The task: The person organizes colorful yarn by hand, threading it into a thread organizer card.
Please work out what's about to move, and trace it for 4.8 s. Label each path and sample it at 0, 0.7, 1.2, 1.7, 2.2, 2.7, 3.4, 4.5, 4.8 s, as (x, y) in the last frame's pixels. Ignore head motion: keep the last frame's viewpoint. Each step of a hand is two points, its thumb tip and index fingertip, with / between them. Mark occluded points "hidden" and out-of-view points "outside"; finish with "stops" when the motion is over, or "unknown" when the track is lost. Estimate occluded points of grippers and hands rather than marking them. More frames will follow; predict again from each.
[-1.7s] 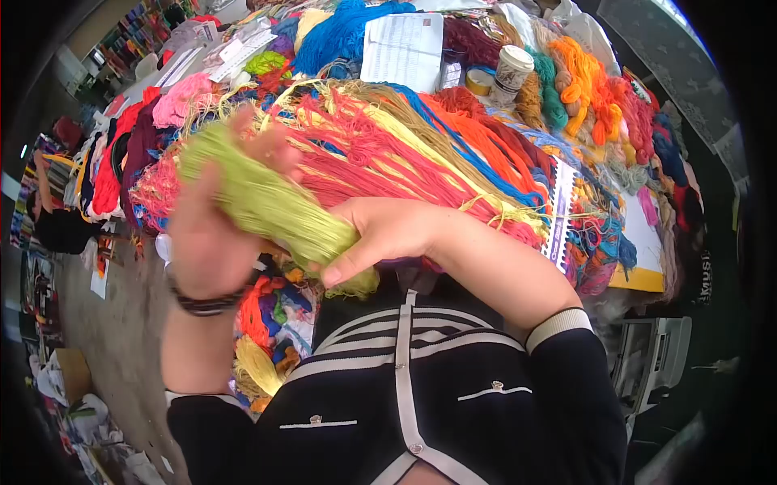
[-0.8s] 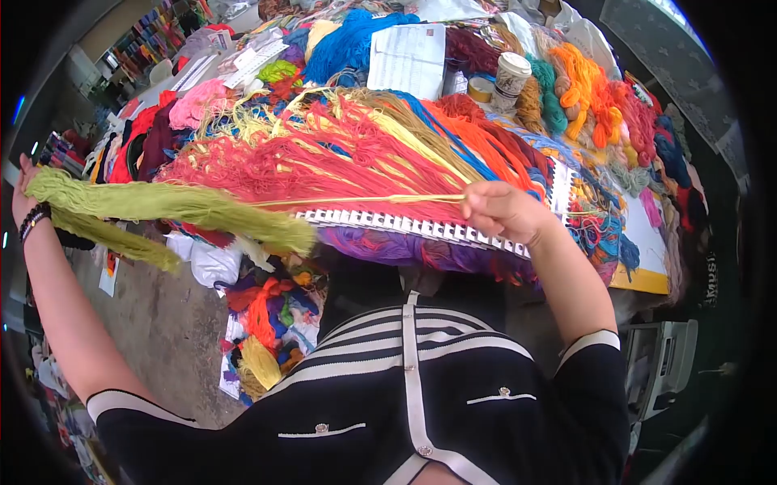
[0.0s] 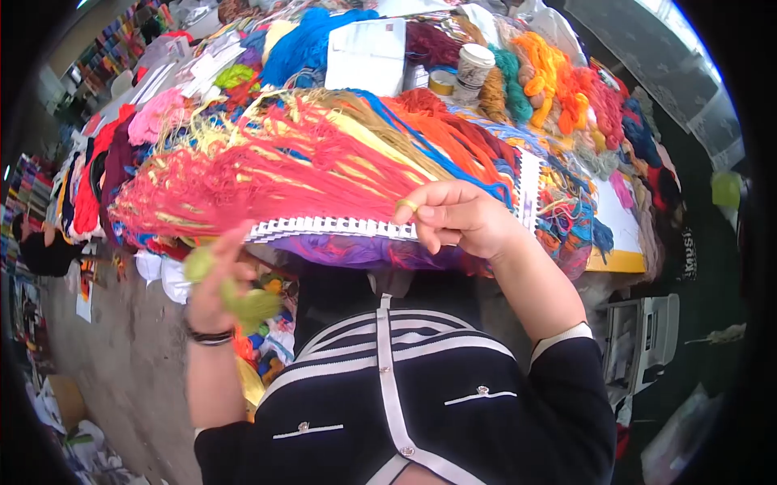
lime green yarn skein: (233, 289) (266, 258) (272, 248) (254, 253) (229, 258) (229, 252) (230, 259) (228, 272) (228, 274)
lime green yarn strands: (407, 206) (364, 213) (411, 204) (365, 202) (357, 184) (372, 172) (380, 183) (375, 193) (371, 197)
left hand: (224, 259)/(235, 227) (271, 233)/(286, 231) (302, 245)/(310, 206) (216, 210)/(224, 211) (187, 213)/(195, 219) (191, 203)/(197, 216) (188, 215)/(198, 219) (183, 232)/(191, 237) (183, 236)/(191, 240)
right hand: (427, 214)/(403, 219) (408, 204)/(404, 213) (420, 203)/(414, 209) (466, 196)/(460, 205) (490, 169)/(488, 179) (523, 148)/(524, 158) (540, 162)/(540, 165) (491, 163)/(491, 166) (448, 181)/(452, 177)

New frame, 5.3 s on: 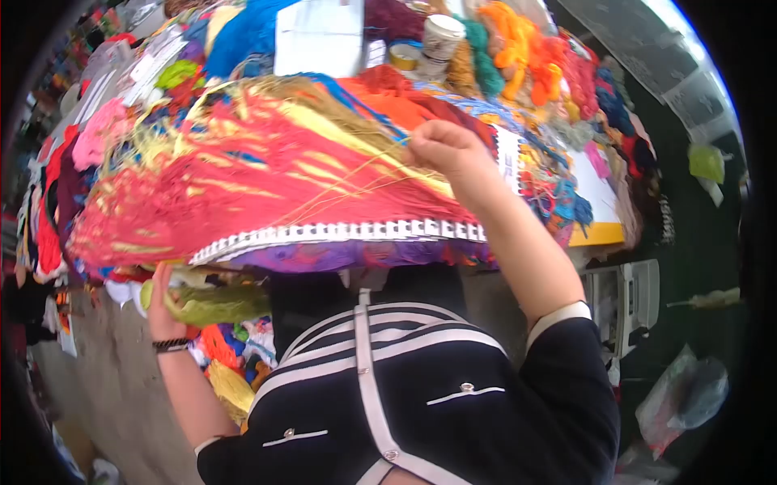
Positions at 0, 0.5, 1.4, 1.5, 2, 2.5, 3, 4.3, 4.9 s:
lime green yarn skein: (200, 303) (176, 305) (177, 312) (169, 316) (120, 369) (159, 367) (240, 318) (190, 329) (214, 301)
lime green yarn strands: (322, 198) (281, 226) (253, 216) (246, 213) (356, 205) (235, 290) (296, 247) hidden hidden
left hand: (155, 276)/(161, 262) (164, 277)/(166, 256) (84, 306)/(82, 293) (64, 321)/(58, 297) (50, 369)/(51, 367) (71, 356)/(73, 352) (261, 346)/(273, 350) (172, 307)/(165, 293) (211, 317)/(226, 304)
right hand: (418, 141)/(414, 144) (316, 216)/(306, 213) (400, 181)/(397, 185) (412, 170)/(409, 173) (423, 172)/(423, 163) (369, 196)/(369, 192) (335, 199)/(332, 194) (205, 358)/(214, 358) (216, 285)/(215, 316)

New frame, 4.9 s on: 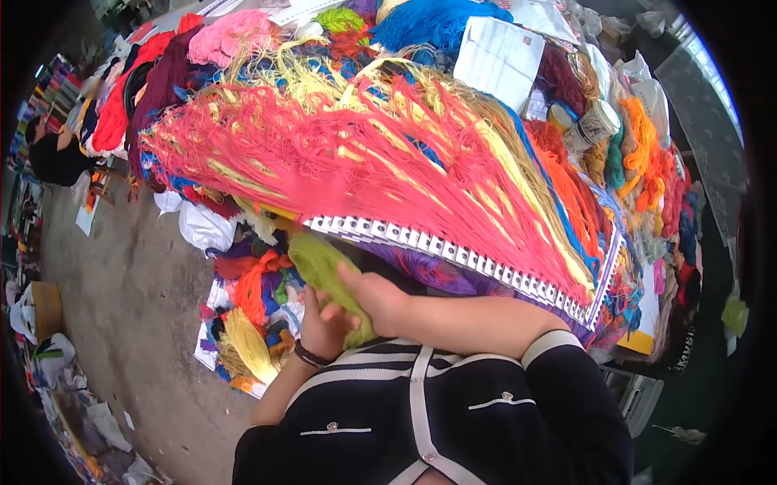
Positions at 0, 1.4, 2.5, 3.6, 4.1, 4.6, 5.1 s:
lime green yarn skein: (328, 279) (188, 271) (292, 264) (311, 264) (311, 264) (315, 285) (241, 302)
lime green yarn strands: hidden hidden hidden hidden hidden (359, 245) (471, 198)
coral pink yarn bundle: (346, 164) (295, 138) (340, 154) stops
left hand: (315, 293)/(341, 287) (168, 266)/(185, 230) (322, 265)/(327, 241) (335, 255)/(351, 247) (334, 253)/(348, 252) (276, 257)/(292, 259) (228, 281)/(235, 272)
right hand: (341, 265)/(322, 294) (248, 145)/(263, 126) (338, 258)/(334, 254) (359, 257)/(356, 267) (358, 259)/(351, 267) (422, 194)/(412, 211) (574, 36)/(569, 25)

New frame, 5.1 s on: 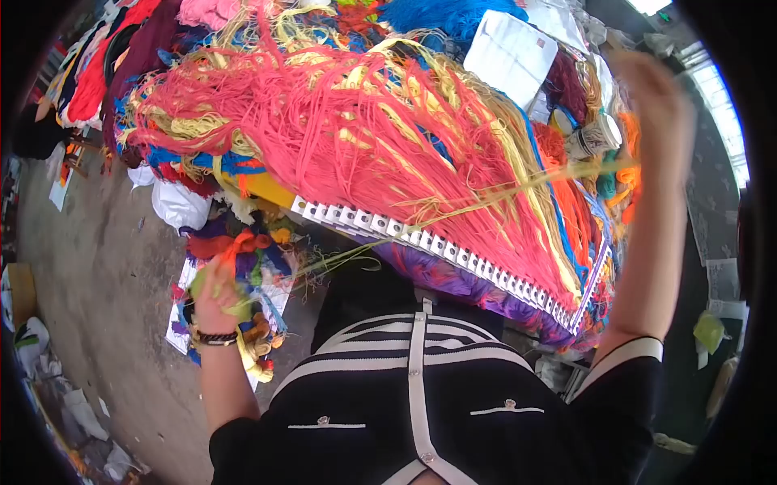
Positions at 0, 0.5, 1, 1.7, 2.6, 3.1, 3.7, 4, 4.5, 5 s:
lime green yarn skein: (222, 295) (255, 207) (263, 200) (245, 196) (259, 250) (286, 249) (285, 249) (282, 250) (281, 258) (281, 261)
lime green yarn strands: (486, 202) (454, 205) (458, 203) (300, 202) (293, 205) hidden hidden hidden hidden hidden
left hand: (208, 272)/(215, 261) (290, 199)/(280, 193) (297, 204)/(293, 191) (264, 186)/(270, 176) (293, 256)/(298, 214) (319, 251)/(328, 218) (310, 233)/(330, 228) (306, 233)/(326, 235) (314, 244)/(320, 243) (311, 245)/(317, 238)
right hand: (626, 68)/(619, 54) (304, 202)/(310, 217) (303, 197)/(308, 212) (308, 196)/(306, 189) (298, 248)/(293, 254) (339, 244)/(326, 246) (344, 243)/(339, 251) (343, 244)/(340, 250) (334, 250)/(328, 254) (343, 243)/(333, 251)

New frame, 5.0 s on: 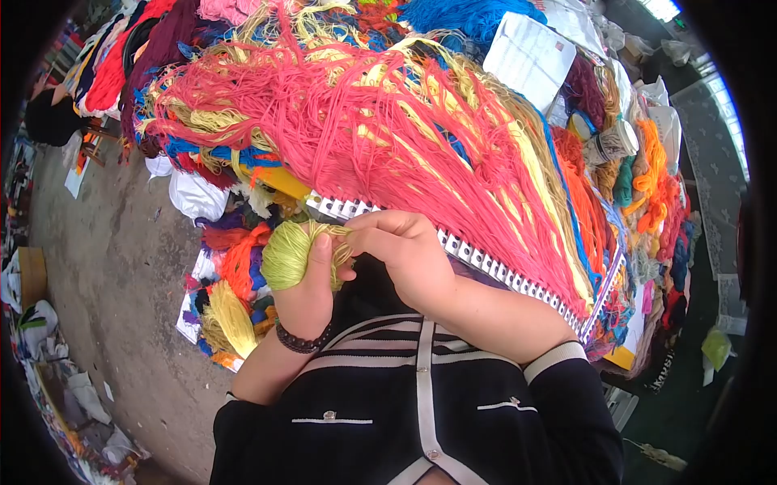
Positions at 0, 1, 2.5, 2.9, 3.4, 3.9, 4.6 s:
lime green yarn skein: (295, 252) (271, 272) (274, 201) (291, 199) (211, 236) (274, 255) (304, 264)
lime green yarn strands: hidden (557, 191) (492, 209) (477, 210) (232, 190) (311, 203) (311, 203)
left hand: (325, 238)/(332, 231) (182, 279)/(182, 269) (303, 201)/(298, 193) (323, 199)/(326, 178) (121, 207)/(124, 188) (300, 265)/(312, 213) (338, 269)/(347, 231)
right hand: (357, 237)/(347, 244) (706, 122)/(703, 121) (339, 195)/(340, 200) (348, 186)/(340, 182) (343, 202)/(342, 194) (328, 222)/(308, 261) (348, 264)/(339, 274)

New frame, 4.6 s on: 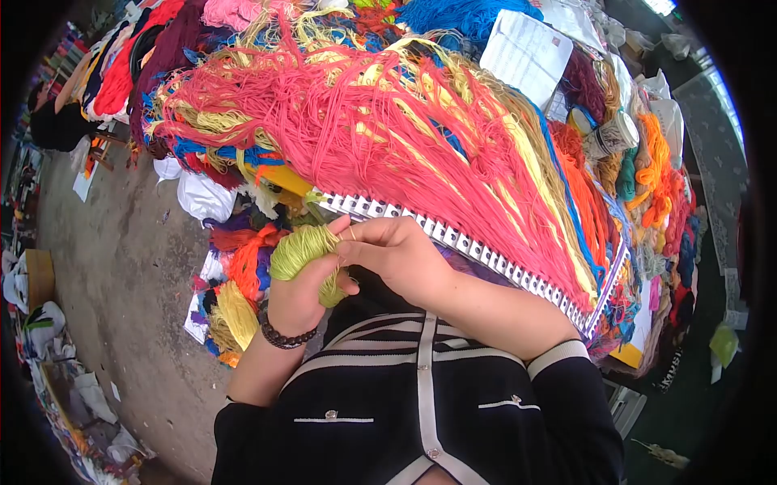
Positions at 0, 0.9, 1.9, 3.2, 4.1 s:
lime green yarn skein: (302, 252) (288, 267) (301, 194) (254, 220) (300, 242)
lime green yarn strands: hidden (484, 200) (498, 208) (289, 196) (318, 199)
left hand: (334, 257)/(343, 221) (219, 255)/(221, 255) (330, 196)/(328, 188) (201, 181)/(211, 167) (327, 248)/(338, 212)
right hand: (343, 251)/(335, 261) (656, 99)/(648, 106) (347, 193)/(351, 208) (353, 197)/(353, 188) (339, 239)/(334, 249)

